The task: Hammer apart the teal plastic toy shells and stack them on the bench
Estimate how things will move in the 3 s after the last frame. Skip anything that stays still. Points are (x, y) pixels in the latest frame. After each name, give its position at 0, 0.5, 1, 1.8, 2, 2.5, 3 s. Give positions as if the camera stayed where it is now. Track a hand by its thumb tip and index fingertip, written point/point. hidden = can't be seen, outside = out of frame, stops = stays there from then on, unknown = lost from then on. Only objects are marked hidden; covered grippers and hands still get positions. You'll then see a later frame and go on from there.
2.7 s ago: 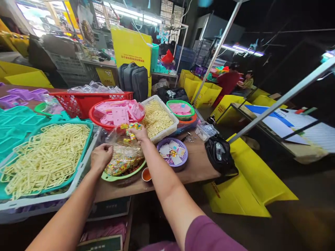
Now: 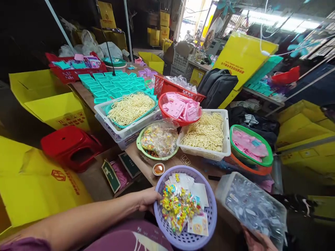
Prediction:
purple round basket: (185, 207) (108, 205) (116, 179) (122, 172) stops
clear plastic box of small parts: (252, 208) (207, 205) (212, 194) stops
handful of small colourful pieces: (177, 206) (111, 206) (118, 183) (124, 178) stops
handful of small brownish pieces: hidden hidden hidden hidden hidden (151, 148) (134, 160)
left hand: (161, 205)/(168, 194) (91, 216)/(101, 206) (103, 193)/(108, 187) (113, 184)/(114, 183) (113, 185)/(114, 183) stops
right hand: (253, 234)/(251, 222) (202, 222)/(197, 215) (147, 152)/(144, 152) (148, 153)/(148, 146) (148, 153)/(147, 147) (148, 152)/(148, 147) (130, 158)/(132, 152)

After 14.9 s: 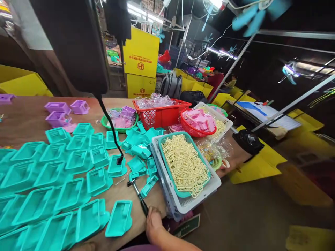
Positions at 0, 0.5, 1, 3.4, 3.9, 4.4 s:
red round basket of pink parts: (198, 123) (198, 123) (198, 123) hidden (149, 80) (197, 105)
white rectangular basket of cream parts: (216, 122) (216, 122) (216, 122) (194, 116) (172, 129) (176, 131)
right hand: (152, 228)/(151, 218) (147, 227)/(151, 209) (218, 203)/(207, 193) (213, 129)/(211, 130) (198, 135)/(196, 140) (223, 110)/(211, 115)

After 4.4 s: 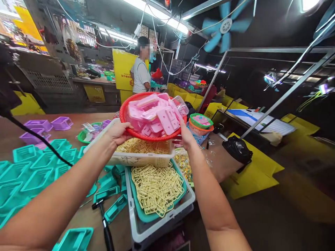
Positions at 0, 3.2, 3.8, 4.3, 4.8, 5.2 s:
red round basket of pink parts: (153, 116) (191, 152) stops
bunch of pink plastic panels: hidden (189, 150) (189, 149) (189, 148) (195, 149) (158, 174)
left hand: (133, 128)/(132, 124) (195, 153)/(183, 149) (191, 155)/(188, 151) unknown
right hand: (182, 119)/(174, 125) (197, 148)/(195, 146) (190, 148)/(190, 149) (182, 147)/(184, 143) (184, 149)/(192, 138) (132, 193)/(143, 162)

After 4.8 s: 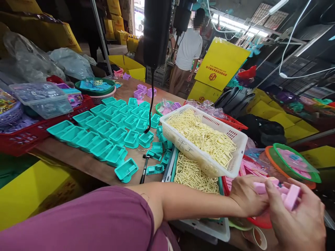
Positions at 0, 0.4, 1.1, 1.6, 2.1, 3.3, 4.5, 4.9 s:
bunch of pink plastic panels: (277, 192) (221, 181) (154, 148) (153, 152) stops
bunch of pink plastic panels: hidden hidden hidden hidden (250, 179) (249, 193) (264, 182) (263, 159)
left hand: (282, 196)/(277, 185) (213, 181)/(215, 170) (155, 139)/(153, 135) (249, 183)/(244, 172) (246, 171)/(243, 163) (246, 189)/(242, 178) (275, 188)/(265, 181) (271, 170)/(259, 157)
right hand: (269, 182)/(288, 177) (198, 178)/(221, 160) (150, 142)/(161, 139) (252, 187)/(257, 185) (238, 183)/(241, 180) (255, 190)/(261, 199) (292, 185)/(283, 188) (296, 157)/(287, 162)

